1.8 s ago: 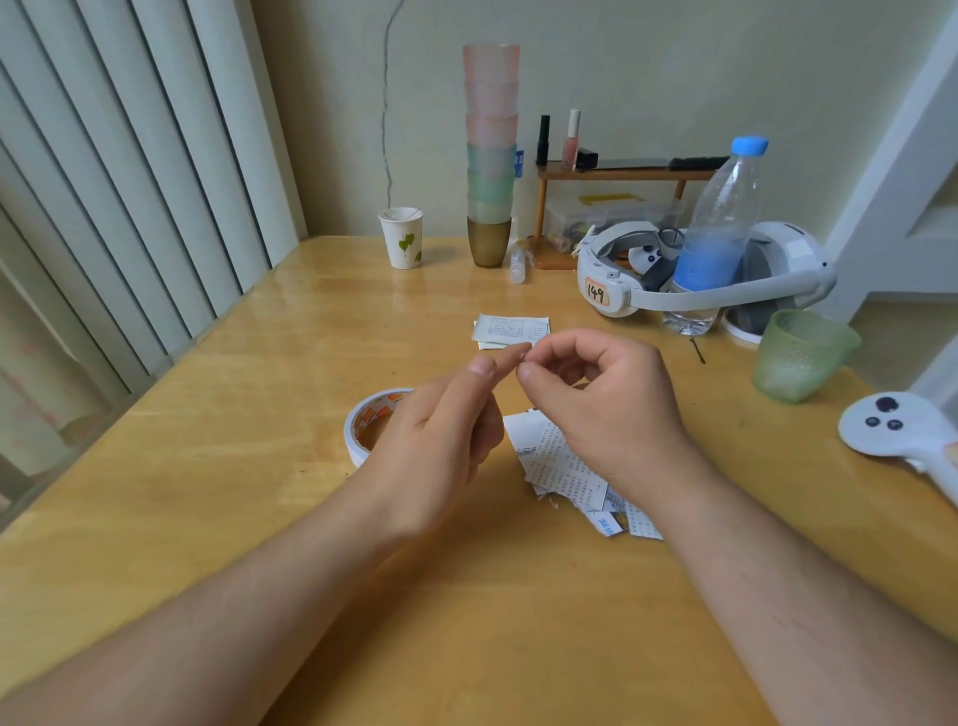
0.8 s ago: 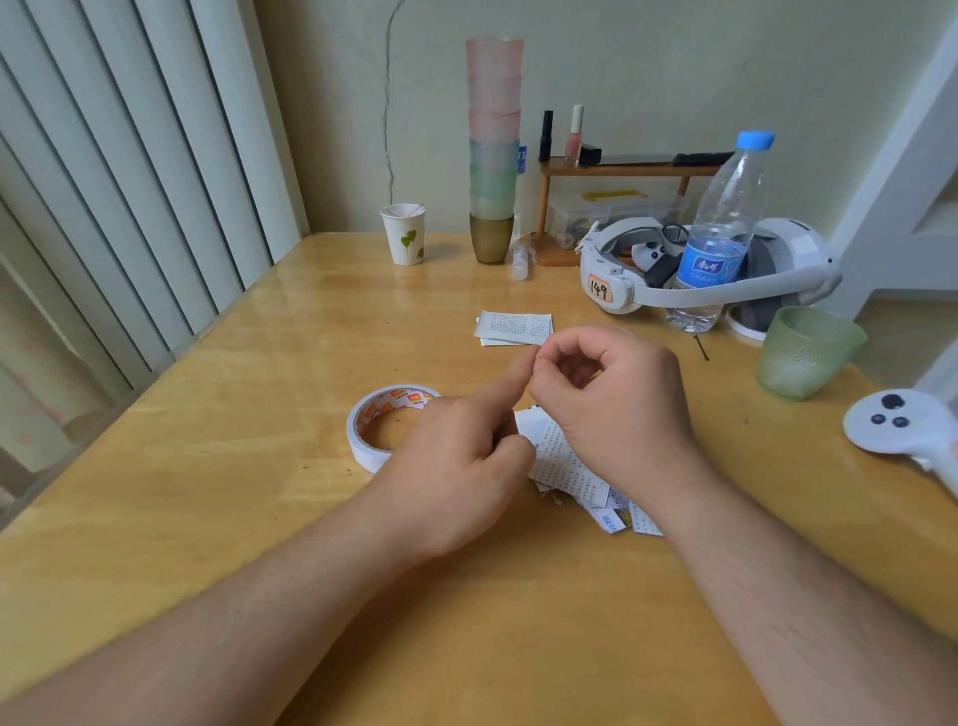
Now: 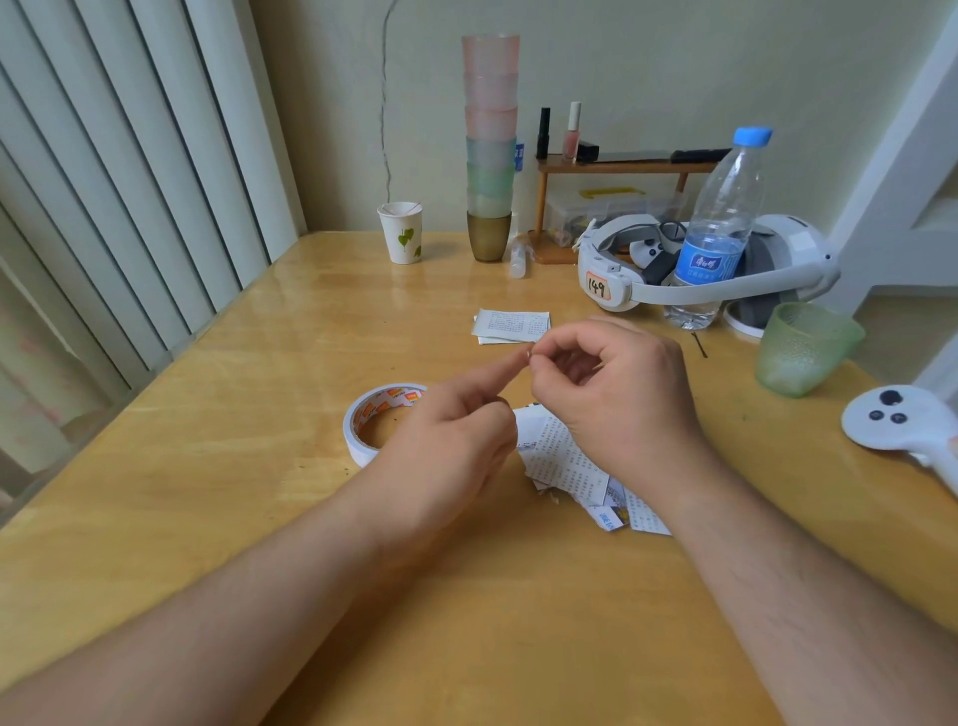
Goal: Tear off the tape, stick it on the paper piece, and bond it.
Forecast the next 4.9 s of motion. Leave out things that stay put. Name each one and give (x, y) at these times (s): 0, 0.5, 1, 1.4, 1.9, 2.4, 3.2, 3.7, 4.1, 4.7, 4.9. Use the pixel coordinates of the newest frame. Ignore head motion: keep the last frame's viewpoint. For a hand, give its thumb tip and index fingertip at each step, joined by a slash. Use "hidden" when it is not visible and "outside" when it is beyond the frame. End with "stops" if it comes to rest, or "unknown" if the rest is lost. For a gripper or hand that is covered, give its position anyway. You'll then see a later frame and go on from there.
white paper piece with printed text: (566, 458) (566, 458) (566, 458) (566, 458) (566, 458) (566, 458) (566, 458) (572, 457) (585, 450) (557, 396) (554, 397)
small white tape piece with backing: (528, 353) (533, 347) (532, 342) (532, 342) (545, 339) (637, 357) (644, 360) (644, 360) hidden hidden hidden
left hand: (508, 427)/(565, 345) (513, 435)/(559, 336) (504, 420)/(553, 338) (491, 416)/(541, 340) (484, 412)/(540, 345) (496, 411)/(553, 363) (491, 419)/(544, 378) (506, 403)/(548, 378) (493, 415)/(543, 376) (523, 411)/(549, 361) (526, 408)/(543, 354)
right hand: (538, 362)/(532, 360) (541, 363)/(537, 369) (540, 348)/(534, 350) (542, 351)/(538, 352) (558, 342)/(555, 344) (644, 353)/(644, 359) (705, 355)/(673, 356) (557, 452)/(568, 409) (567, 416)/(577, 416) (561, 349)/(556, 364) (560, 351)/(551, 366)

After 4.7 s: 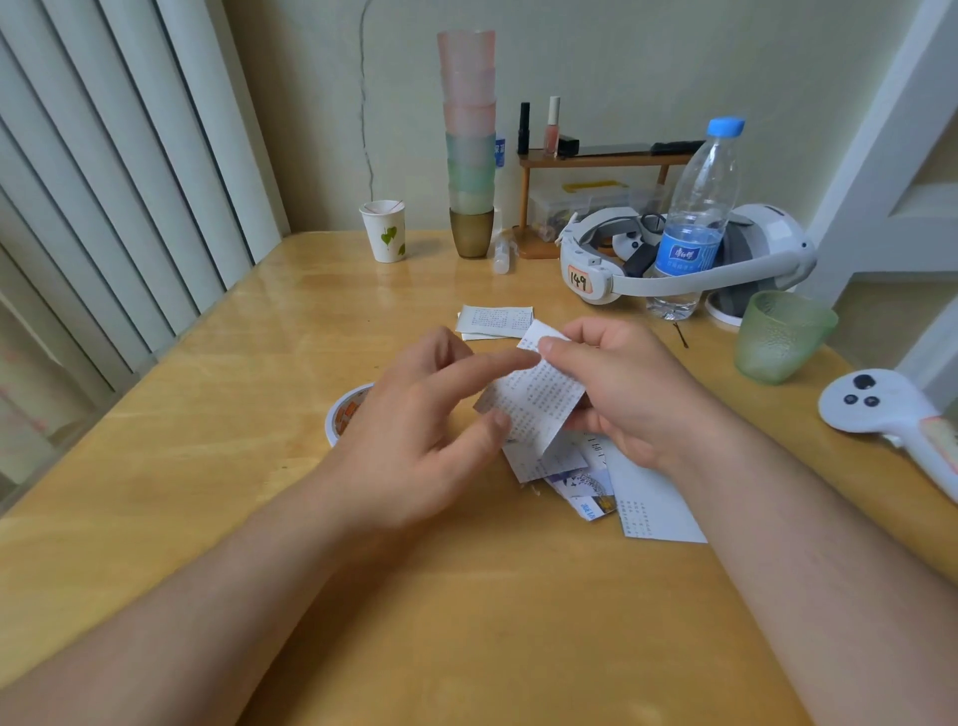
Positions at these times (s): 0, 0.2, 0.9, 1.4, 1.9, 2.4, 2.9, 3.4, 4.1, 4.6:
white paper piece with printed text: (534, 389) (532, 389) (553, 376) (549, 376) (550, 382) (548, 384) (553, 365) (548, 354) (536, 358) (533, 361)
left hand: (499, 405)/(525, 355) (503, 402)/(520, 348) (540, 423)/(539, 358) (532, 414)/(530, 364) (532, 417)/(532, 369) (526, 413)/(533, 357) (525, 425)/(530, 329) (509, 430)/(511, 310) (507, 437)/(508, 310) (503, 436)/(505, 312)
right hand: (540, 342)/(535, 358) (539, 344)/(530, 359) (564, 345)/(545, 346) (553, 367)/(538, 363) (556, 379)/(538, 370) (554, 376)/(536, 360) (556, 348)/(531, 330) (555, 342)/(523, 323) (545, 357)/(507, 339) (542, 366)/(512, 349)

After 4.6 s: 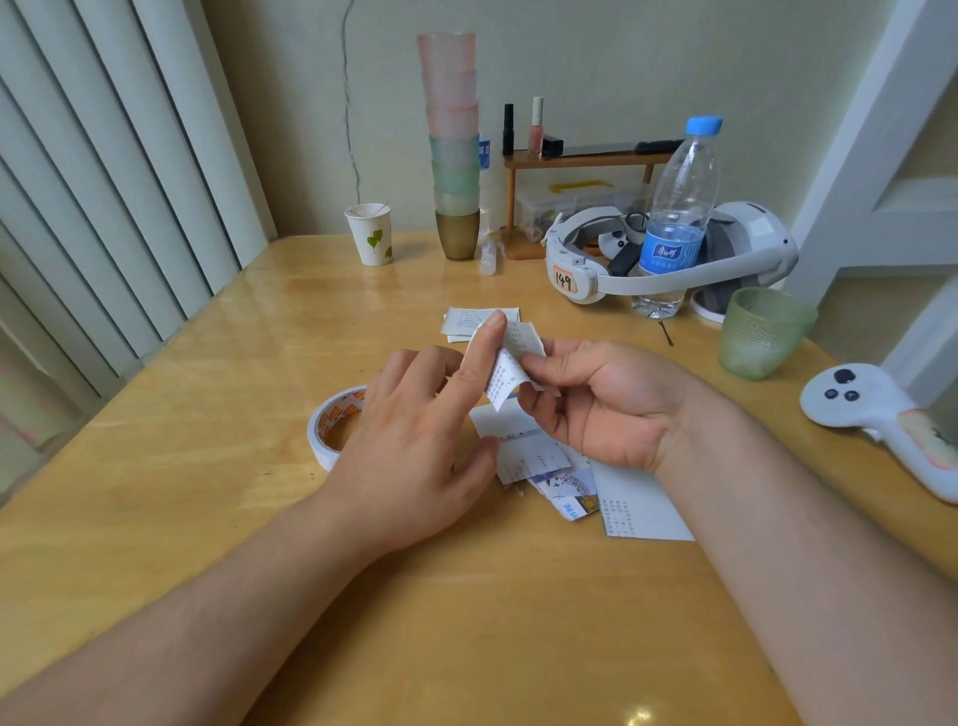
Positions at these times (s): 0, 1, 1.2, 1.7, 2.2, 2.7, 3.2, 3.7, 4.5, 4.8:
white paper piece with printed text: (510, 362) (498, 358) (452, 338) (448, 340) (454, 344) (448, 341) (460, 349) (430, 348) hidden hidden
paper piece with text and purple picture: (522, 443) (522, 443) (522, 443) (498, 441) (505, 431) (513, 373) (564, 285) (451, 377) stops
left hand: (485, 438)/(483, 313) (465, 366)/(493, 370) (435, 366)/(441, 353) (430, 370)/(438, 349) (435, 374)/(446, 347) (428, 369)/(423, 363) (438, 378)/(450, 351) (447, 380)/(469, 362) (436, 368)/(479, 372) (436, 359)/(471, 393)
right hand: (521, 367)/(492, 350) (532, 325)/(515, 336) (521, 384)/(513, 386) (496, 436)/(492, 397) (520, 401)/(513, 375) (576, 347)/(578, 336) (601, 294)/(625, 265) (524, 365)/(530, 357) (521, 346)/(550, 355) (519, 349)/(547, 357)

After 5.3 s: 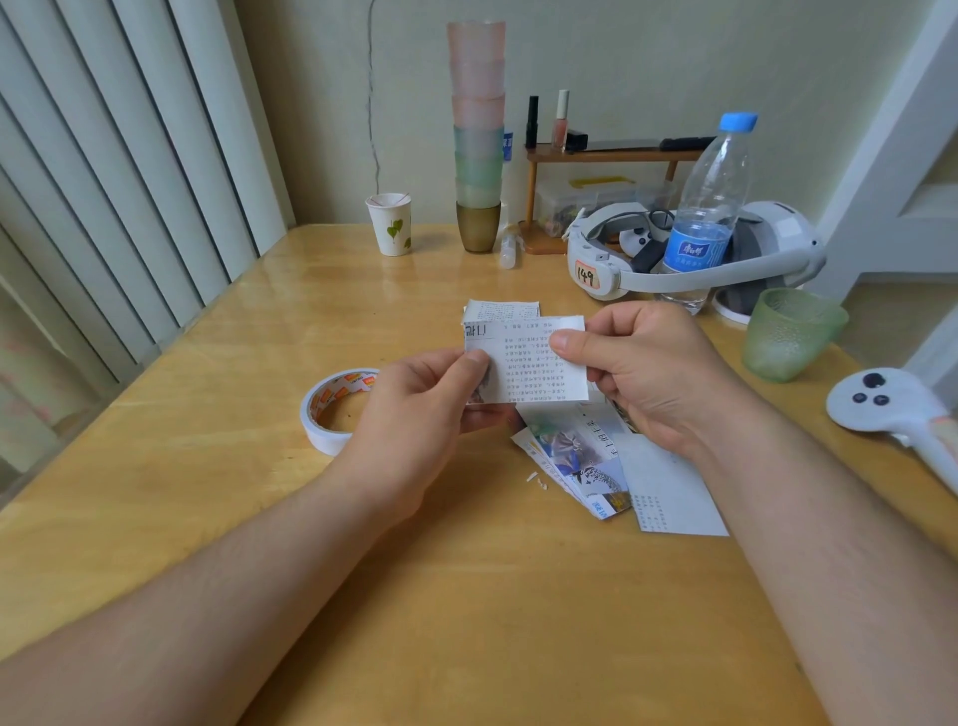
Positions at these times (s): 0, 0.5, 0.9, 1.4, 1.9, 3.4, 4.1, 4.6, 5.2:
paper piece with text and purple picture: (525, 359) (522, 360) (519, 352) (526, 356) (524, 355) (512, 377) (503, 373) (512, 380) (511, 388)
left hand: (478, 357)/(514, 372) (476, 358)/(513, 373) (472, 352)/(510, 366) (478, 354)/(519, 364) (473, 356)/(509, 372) (499, 371)/(516, 371) (502, 373)/(499, 343) (509, 372)/(520, 376) (504, 383)/(513, 389)
right hand: (547, 342)/(573, 350) (547, 342)/(574, 344) (552, 340)/(578, 318) (522, 357)/(519, 344) (522, 357)/(517, 349) (513, 374)/(511, 381) (504, 382)/(503, 385) (514, 381)/(504, 371) (513, 384)/(513, 388)

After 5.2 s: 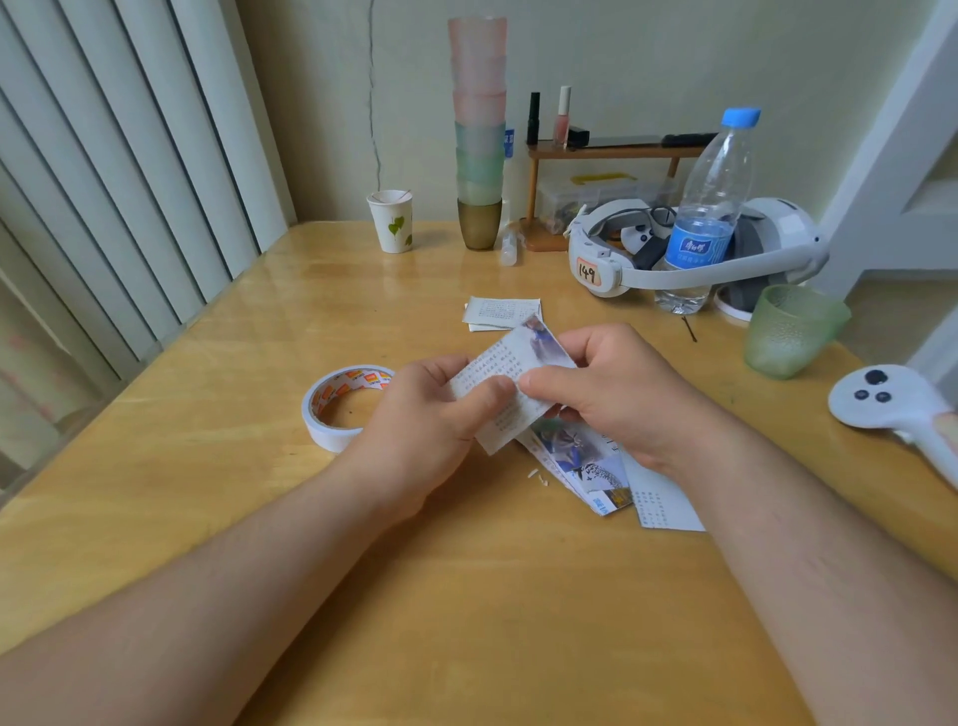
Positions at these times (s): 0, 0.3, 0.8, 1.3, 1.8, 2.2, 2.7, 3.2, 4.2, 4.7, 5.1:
paper piece with text and purple picture: (512, 385) (513, 389) (515, 384) (512, 377) (514, 376) (509, 373) (509, 357) (529, 285) (498, 293) (517, 288) (498, 311)
left hand: (505, 379)/(514, 385) (516, 380)/(514, 392) (502, 376)/(522, 371) (500, 370)/(515, 365) (503, 370)/(519, 365) (500, 361)/(513, 366) (490, 357)/(506, 348) (491, 325)/(478, 303) (471, 314)/(467, 312) (452, 317)/(460, 306) (408, 354)/(429, 353)
right hand: (514, 381)/(514, 384) (507, 373)/(528, 385) (512, 375)/(543, 388) (512, 366)/(514, 368) (509, 368)/(507, 361) (514, 365)/(508, 360) (520, 365)/(508, 353) (549, 323)/(558, 318) (543, 314)/(530, 318) (564, 313)/(545, 308) (524, 329)/(524, 350)

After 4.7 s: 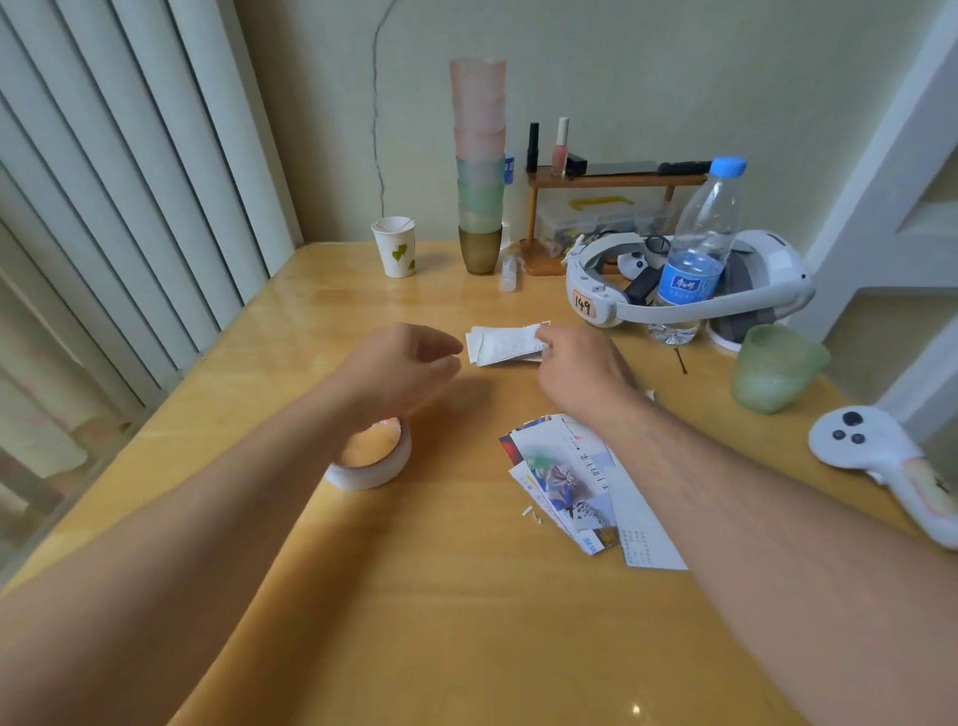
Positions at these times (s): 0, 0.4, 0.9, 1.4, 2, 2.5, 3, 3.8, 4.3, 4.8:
white double-sided tape roll: (368, 452) (368, 452) (374, 438) (461, 402) (457, 396) (449, 409) (452, 425) (435, 437) stops
paper piece with text and purple picture: (512, 344) (492, 368) stops
left hand: (452, 358)/(460, 345) (412, 398)/(431, 397) (382, 477)/(387, 457) (462, 425)/(467, 400) (468, 434)/(469, 414) (457, 439)/(451, 434) (459, 422)/(447, 436) (457, 429)/(454, 435) stops
right hand: (560, 351)/(542, 343) (521, 365)/(521, 383) (498, 424)/(479, 412) (483, 406)/(479, 361) (481, 411)/(476, 385) (467, 425)/(474, 422) (473, 426)/(463, 400) (472, 426)/(471, 428) (469, 424)/(467, 399) (475, 423)/(467, 429)

